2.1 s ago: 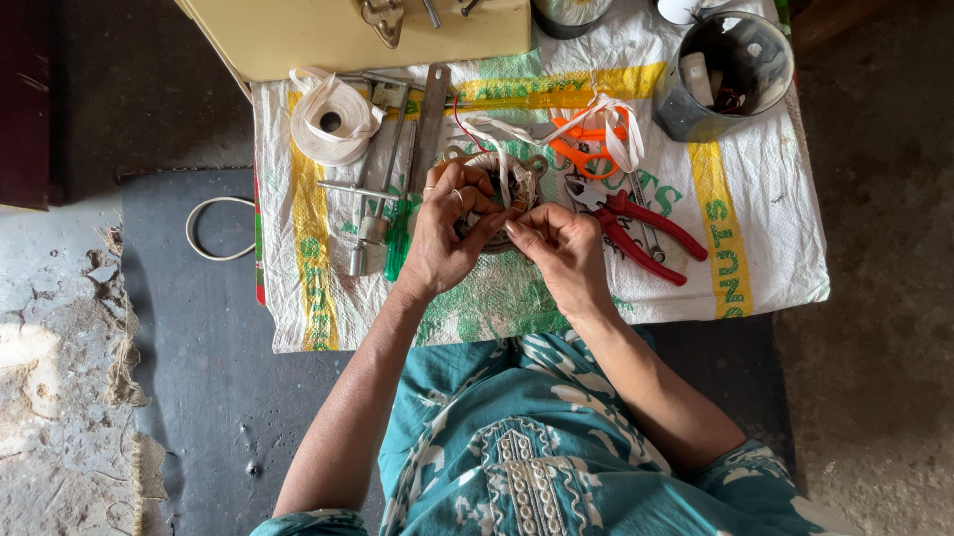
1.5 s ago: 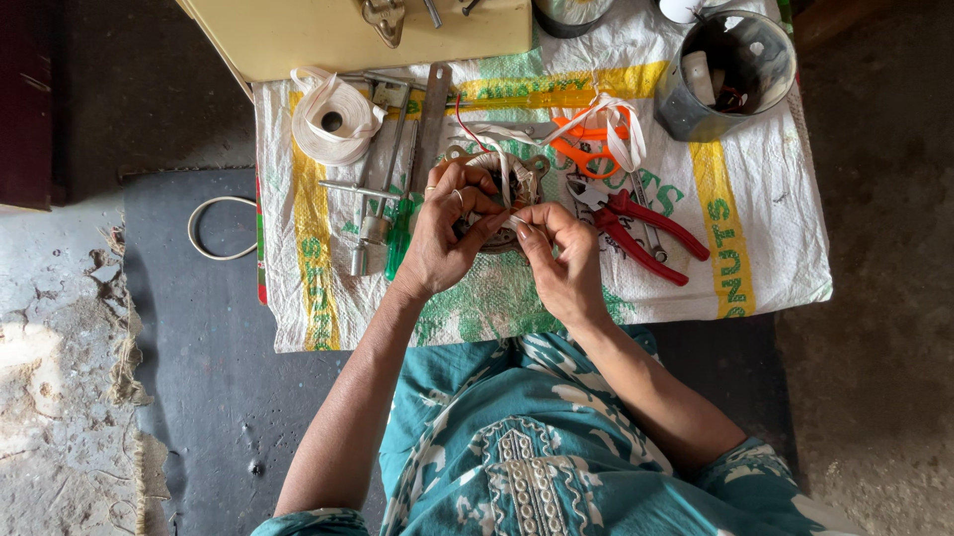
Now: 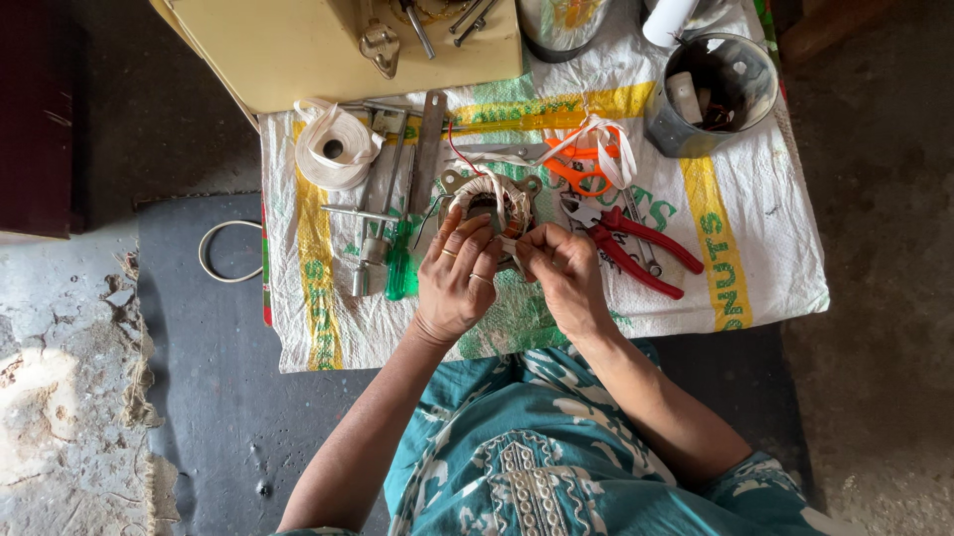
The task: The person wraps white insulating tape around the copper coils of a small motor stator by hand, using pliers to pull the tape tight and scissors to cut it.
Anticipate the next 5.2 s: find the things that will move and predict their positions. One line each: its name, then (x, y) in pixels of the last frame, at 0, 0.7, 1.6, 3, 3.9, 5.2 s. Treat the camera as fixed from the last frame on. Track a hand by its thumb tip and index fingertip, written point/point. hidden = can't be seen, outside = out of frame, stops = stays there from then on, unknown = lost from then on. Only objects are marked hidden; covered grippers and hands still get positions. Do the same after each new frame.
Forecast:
left hand: (489, 259)/(497, 238) (492, 260)/(497, 236) (509, 253)/(485, 228) (508, 240)/(491, 217) (494, 214)/(489, 204) (506, 215)/(497, 198)
right hand: (521, 248)/(519, 258) (514, 248)/(501, 230) (522, 230)/(509, 233) (519, 250)/(513, 251) stops

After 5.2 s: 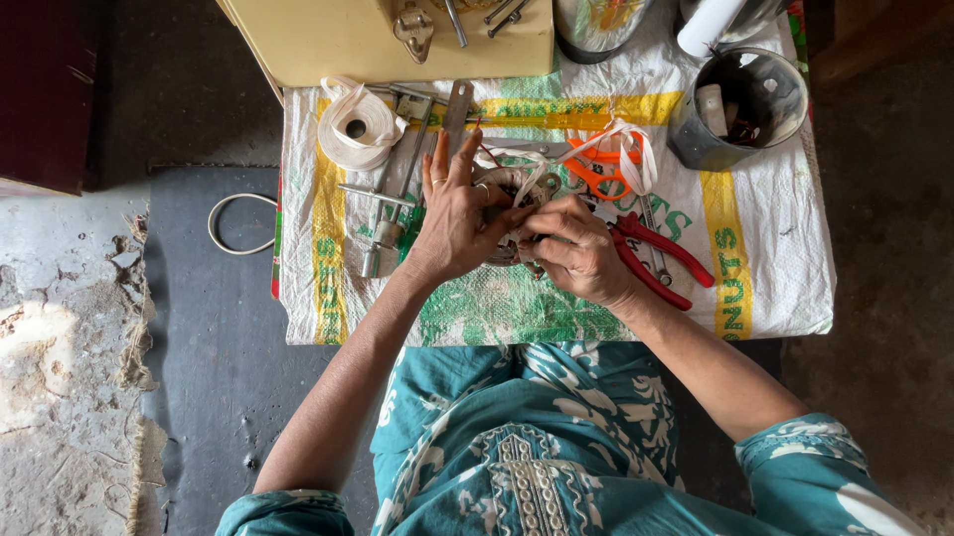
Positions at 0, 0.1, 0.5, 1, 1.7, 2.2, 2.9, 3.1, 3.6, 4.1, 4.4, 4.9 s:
strip of white insulating tape: (540, 162) (540, 163) (536, 160) (538, 164) (536, 165) (535, 164) (533, 162) (532, 160) (529, 160) (506, 199) (505, 202) (503, 189)
left hand: (521, 216)/(514, 199) (522, 219)/(517, 208) (513, 200)/(503, 192) (503, 191)/(497, 176) (503, 241)/(512, 218) (508, 242)/(512, 223) (509, 238)/(513, 225) (511, 235)/(513, 221) stops
right hand: (523, 255)/(527, 253) (523, 254)/(527, 252) (530, 255)/(522, 247) (532, 255)/(525, 245) (532, 252)/(533, 252) (532, 253)/(529, 249) (533, 249)/(530, 249) (537, 247)/(534, 247) (544, 242)/(554, 213) (515, 208)/(509, 204) (502, 193)/(507, 191) (493, 172)/(497, 168)

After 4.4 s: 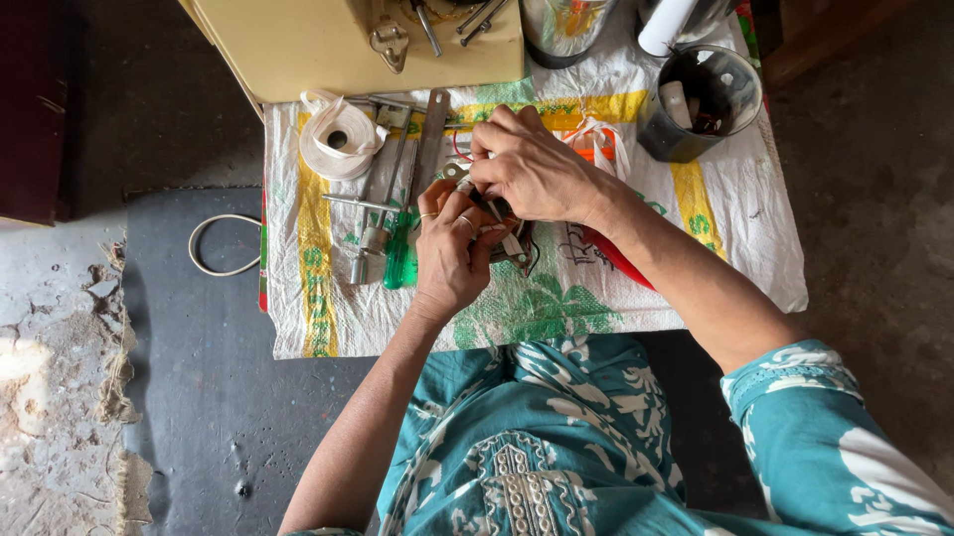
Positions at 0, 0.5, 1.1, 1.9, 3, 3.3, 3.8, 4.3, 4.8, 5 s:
strip of white insulating tape: (489, 204) (487, 193) (480, 176) (498, 160) (477, 177) (515, 164) (526, 170) (523, 171) (532, 167) (530, 165)
left hand: (500, 231)/(496, 220) (502, 233)/(498, 221) (503, 233)/(496, 222) (506, 238)/(499, 228) (508, 222)/(500, 211) (502, 210)/(492, 212) (479, 188)/(474, 194) (483, 186)/(479, 192) (486, 183)/(485, 189) (487, 180)/(484, 186)
right hand: (485, 196)/(491, 194) (476, 176)/(479, 172) (467, 163)/(474, 155) (491, 126)/(500, 137) (458, 158)/(470, 155) (548, 138)/(554, 113) (525, 220)/(531, 198) (526, 218)/(533, 193) (530, 216)/(539, 192) (537, 212)/(559, 189)

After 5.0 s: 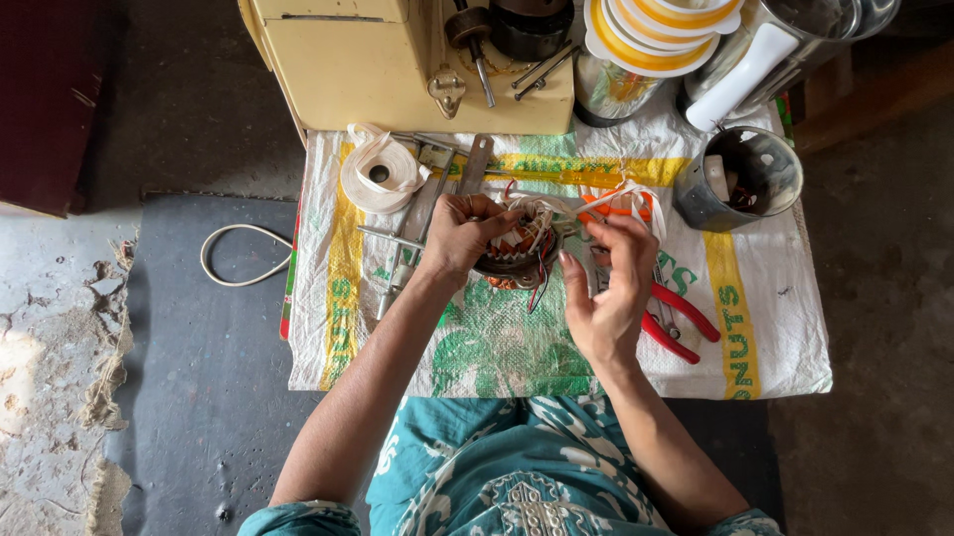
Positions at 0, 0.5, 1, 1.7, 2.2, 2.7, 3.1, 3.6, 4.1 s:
small motor stator with copper coils: (514, 243) (516, 244) (521, 244) (522, 247) (524, 245) (531, 255) (531, 258) stops
strip of white insulating tape: (560, 207) (563, 208) (566, 211) (566, 211) (566, 209) (565, 208) (564, 205) (538, 212) (533, 216)
left hand: (517, 217)/(514, 222) (518, 220)/(517, 223) (521, 220)/(520, 226) (526, 220)/(520, 232) (529, 223)/(525, 233) (541, 254)/(533, 257) (533, 236)/(530, 240) (517, 219)/(524, 224) (540, 271)/(529, 240)
right hand: (569, 255)/(592, 235) (506, 283)/(522, 256) (509, 282)/(523, 256) (511, 281)/(520, 257) (507, 287)/(522, 260) (551, 279)/(558, 258) (538, 276)/(547, 264) (550, 252)/(544, 243) (533, 236)/(541, 231)

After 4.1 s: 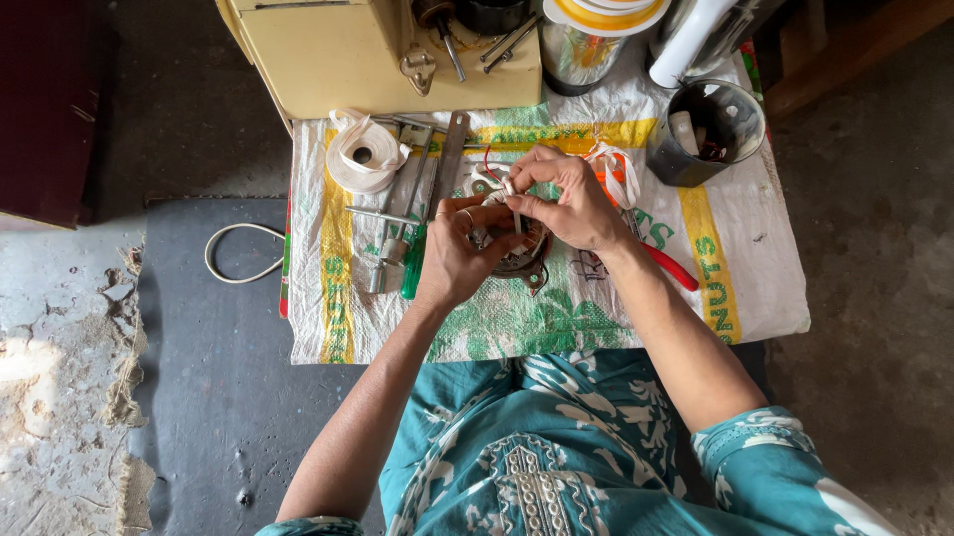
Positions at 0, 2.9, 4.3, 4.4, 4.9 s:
strip of white insulating tape: (505, 188) (505, 146) (509, 151) (513, 155) (541, 167)
left hand: (518, 241)/(506, 213) (522, 198)/(511, 200) (511, 174)/(503, 175) (519, 176)/(508, 178) (498, 239)/(495, 222)

